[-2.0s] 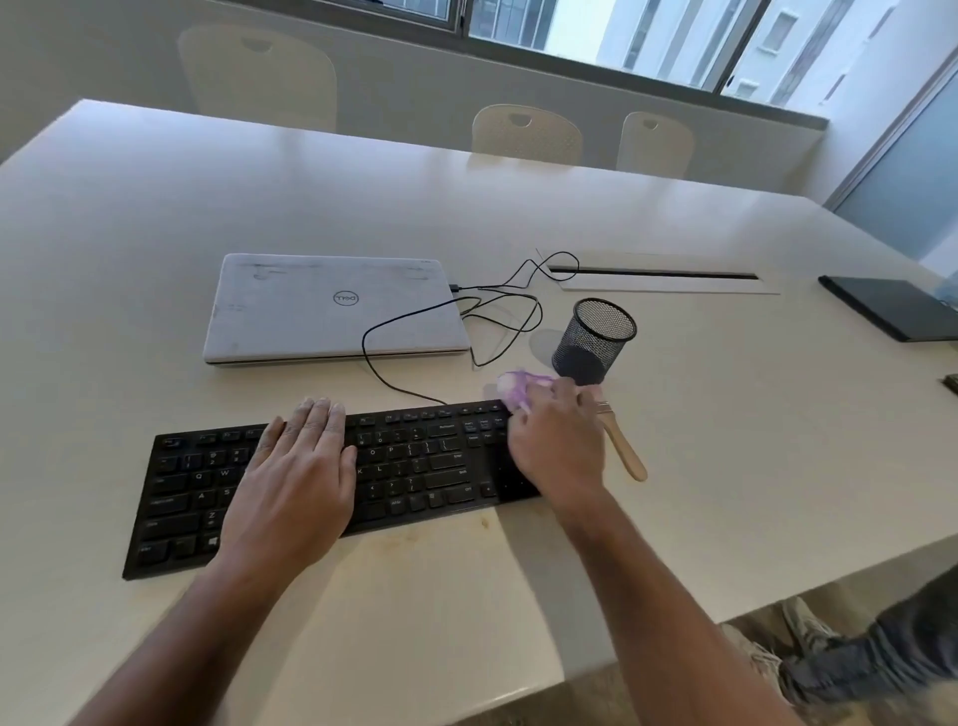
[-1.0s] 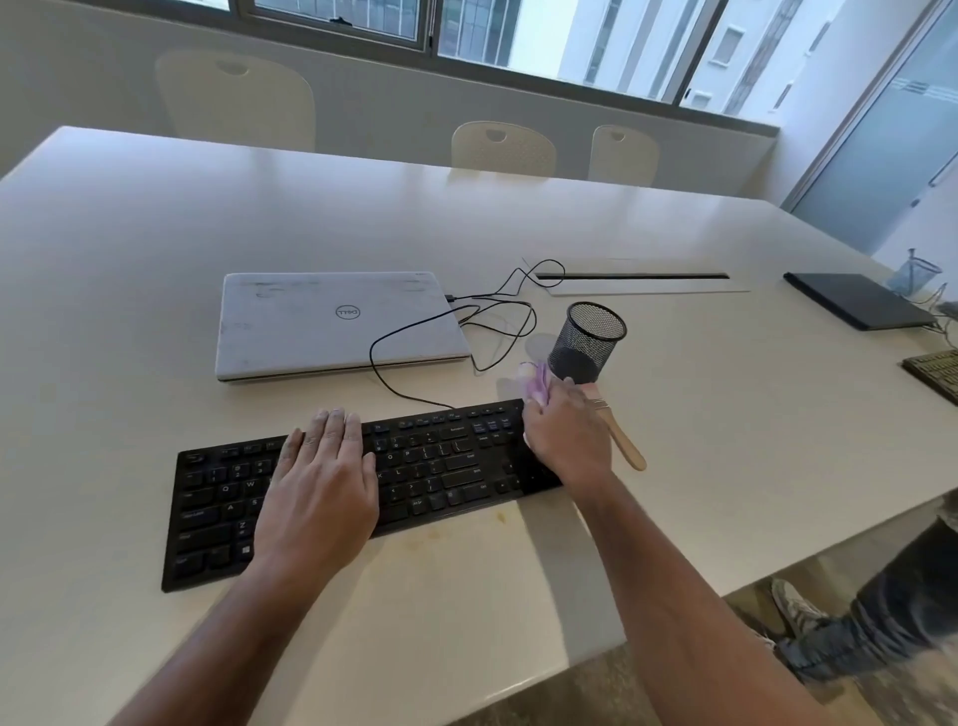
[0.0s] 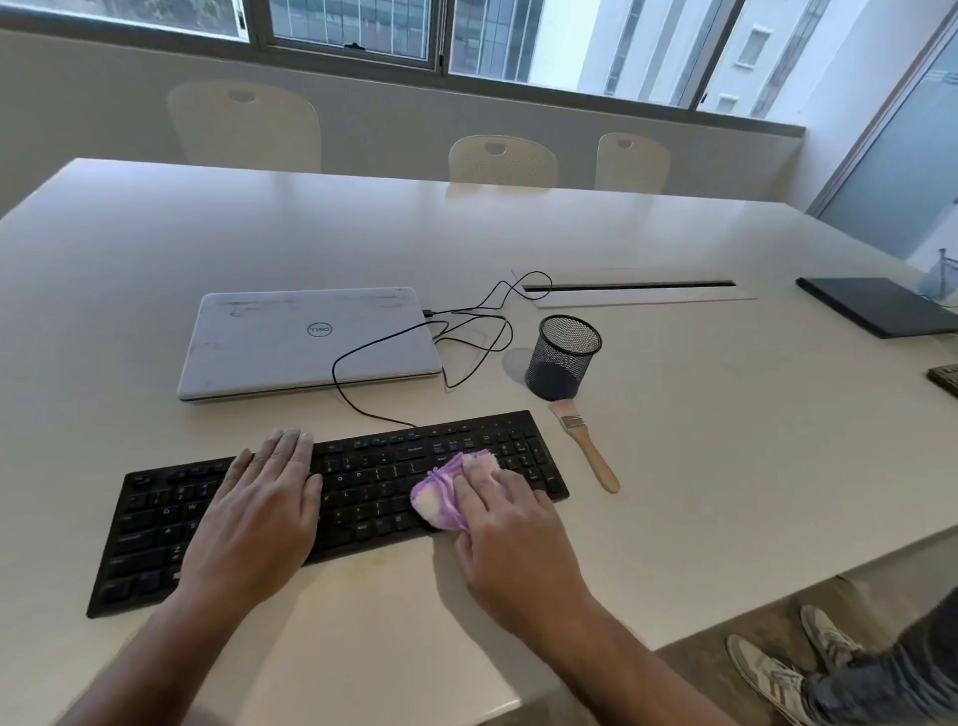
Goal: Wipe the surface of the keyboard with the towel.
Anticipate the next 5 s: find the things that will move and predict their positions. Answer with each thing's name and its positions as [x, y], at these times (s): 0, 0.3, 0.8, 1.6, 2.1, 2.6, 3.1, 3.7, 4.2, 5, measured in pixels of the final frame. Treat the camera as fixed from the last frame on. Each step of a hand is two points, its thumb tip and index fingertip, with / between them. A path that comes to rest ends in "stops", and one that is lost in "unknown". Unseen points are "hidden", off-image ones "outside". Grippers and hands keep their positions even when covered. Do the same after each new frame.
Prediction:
purple and white towel: [455, 491] [520, 430] [538, 478] [352, 521] [419, 451] [333, 457] [211, 509] [188, 531] [127, 545] [217, 462]
left hand: [312, 477]/[302, 431] [313, 476]/[303, 431] [314, 477]/[303, 432] [267, 496]/[268, 444] [169, 502]/[165, 447] [151, 512]/[161, 450] [134, 515]/[152, 452] [102, 527]/[122, 462] [86, 532]/[69, 474] [70, 538]/[96, 477]
right hand: [467, 533]/[462, 484] [532, 451]/[528, 426] [558, 496]/[546, 482] [357, 546]/[362, 510] [411, 484]/[430, 440] [334, 475]/[350, 430] [188, 547]/[212, 470] [183, 592]/[190, 510] [107, 608]/[113, 517] [205, 477]/[225, 418]

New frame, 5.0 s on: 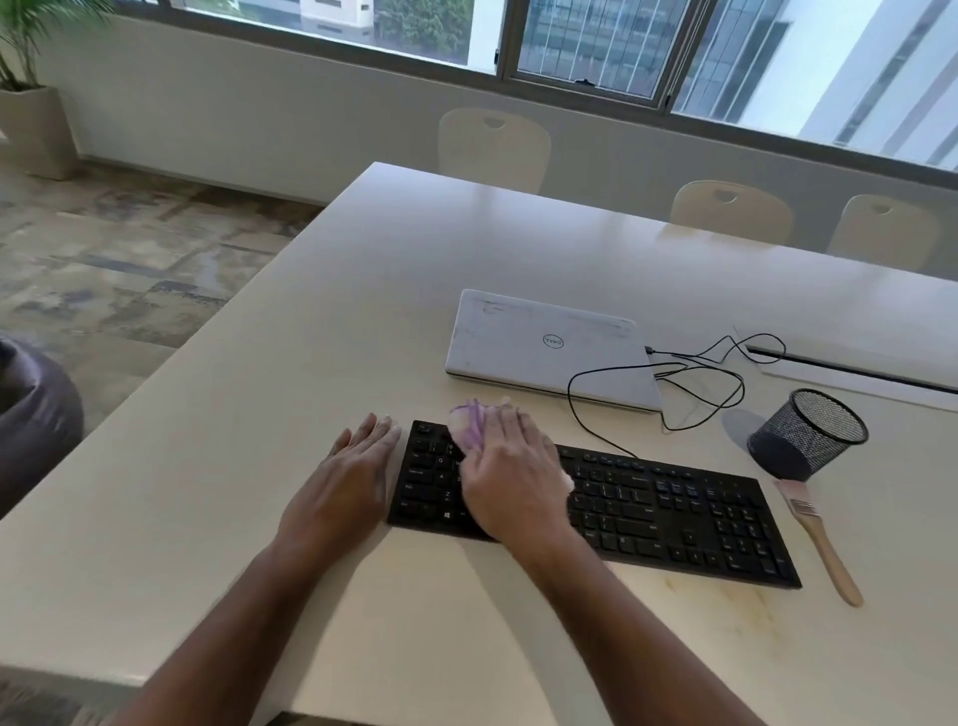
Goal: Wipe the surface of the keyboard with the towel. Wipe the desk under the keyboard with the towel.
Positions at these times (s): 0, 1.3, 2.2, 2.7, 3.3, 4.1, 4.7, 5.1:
purple and white towel: [482, 434] [632, 479] [703, 473] [694, 500] [398, 634] [383, 560] [394, 538] [509, 471]
black keyboard: [593, 503] [593, 503] [593, 503] [597, 510] [620, 494] [595, 470] [590, 465] [584, 460]
left hand: [373, 456]/[392, 415] [465, 463]/[466, 422] [484, 498]/[467, 418] [485, 546]/[470, 420] [492, 493]/[492, 445] [501, 439]/[493, 448] [506, 438]/[467, 439] [496, 436]/[470, 439]
right hand: [475, 444]/[492, 399] [615, 507]/[632, 469] [707, 500]/[709, 465] [701, 538]/[701, 504] [396, 695]/[397, 613] [373, 594]/[380, 534] [389, 577]/[390, 523] [513, 497]/[517, 487]

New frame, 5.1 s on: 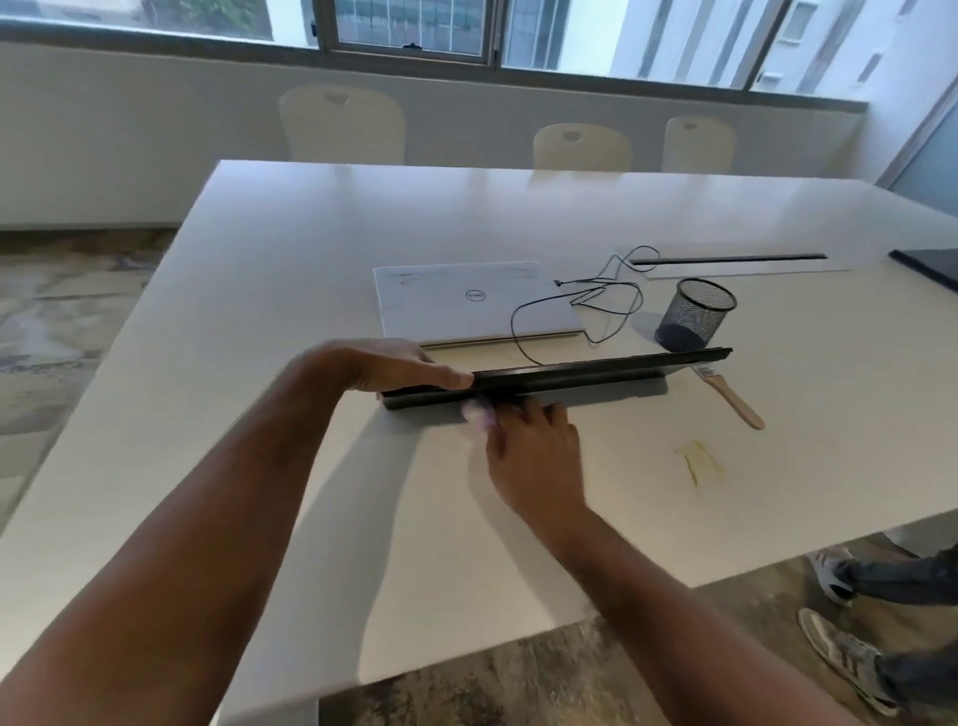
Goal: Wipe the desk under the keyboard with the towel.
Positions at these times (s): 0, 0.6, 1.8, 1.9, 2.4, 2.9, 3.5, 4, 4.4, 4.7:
purple and white towel: [485, 415] [359, 432] [670, 458] [640, 467] [698, 474] [770, 479] [760, 449] [749, 462] [889, 504] [844, 471]
black keyboard: [554, 376] [554, 373] [558, 418] [559, 421] [540, 423] [535, 406] [541, 391] [547, 408] [526, 423] [526, 423]
left hand: [474, 379]/[442, 398] [470, 373]/[440, 390] [474, 478]/[449, 407] [469, 493]/[448, 406] [634, 461]/[619, 366] [644, 426]/[617, 359] [648, 411]/[616, 358] [641, 444]/[617, 370] stops
right hand: [497, 434]/[495, 427] [369, 449]/[363, 415] [668, 493]/[675, 459] [639, 500]/[644, 468] [698, 510]/[703, 474] [762, 490]/[772, 463] [753, 478]/[760, 458] [749, 476]/[756, 450] [898, 521]/[919, 513] [841, 490]/[852, 468]

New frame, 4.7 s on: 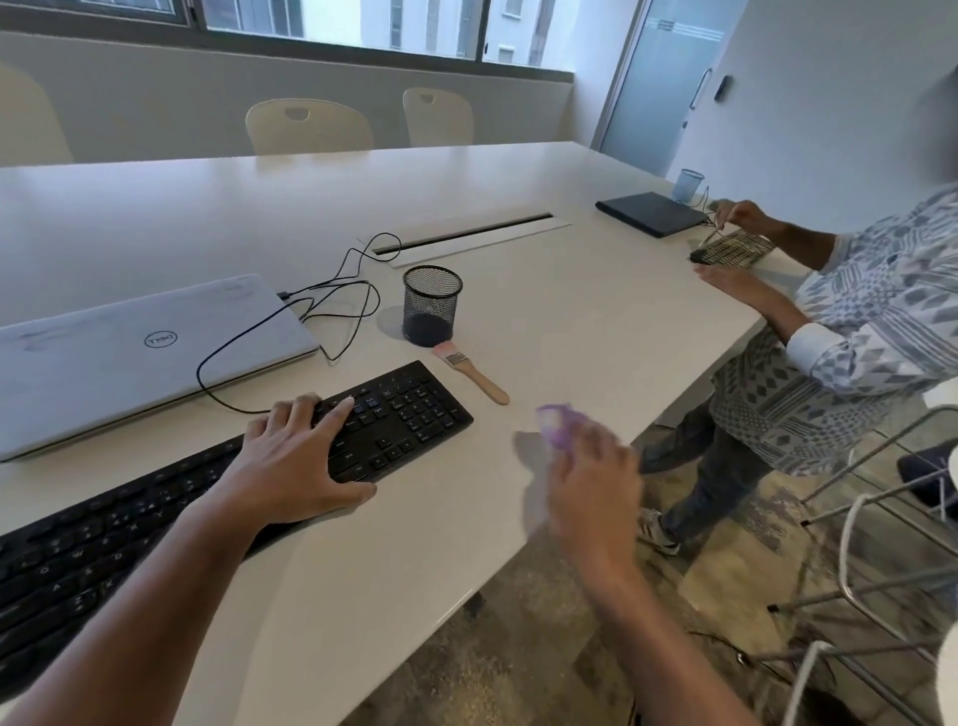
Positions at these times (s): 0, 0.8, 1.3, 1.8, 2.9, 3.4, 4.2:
purple and white towel: [566, 428] [621, 393] [551, 360] [561, 375] [572, 381] stops
wooden-handled brush: [472, 373] [472, 373] [472, 373] [472, 373] [467, 368] [468, 379] [445, 278]
left hand: [378, 482]/[349, 388] [377, 482]/[348, 390] [376, 483]/[346, 391] [374, 487]/[343, 392] [388, 479]/[335, 389] [400, 394]/[360, 331] [412, 329]/[418, 276]
right hand: [564, 449]/[570, 423] [623, 414]/[631, 396] [549, 379]/[547, 361] [527, 393]/[531, 355] [490, 401]/[498, 393] [496, 392]/[492, 385] [474, 280]/[454, 266]

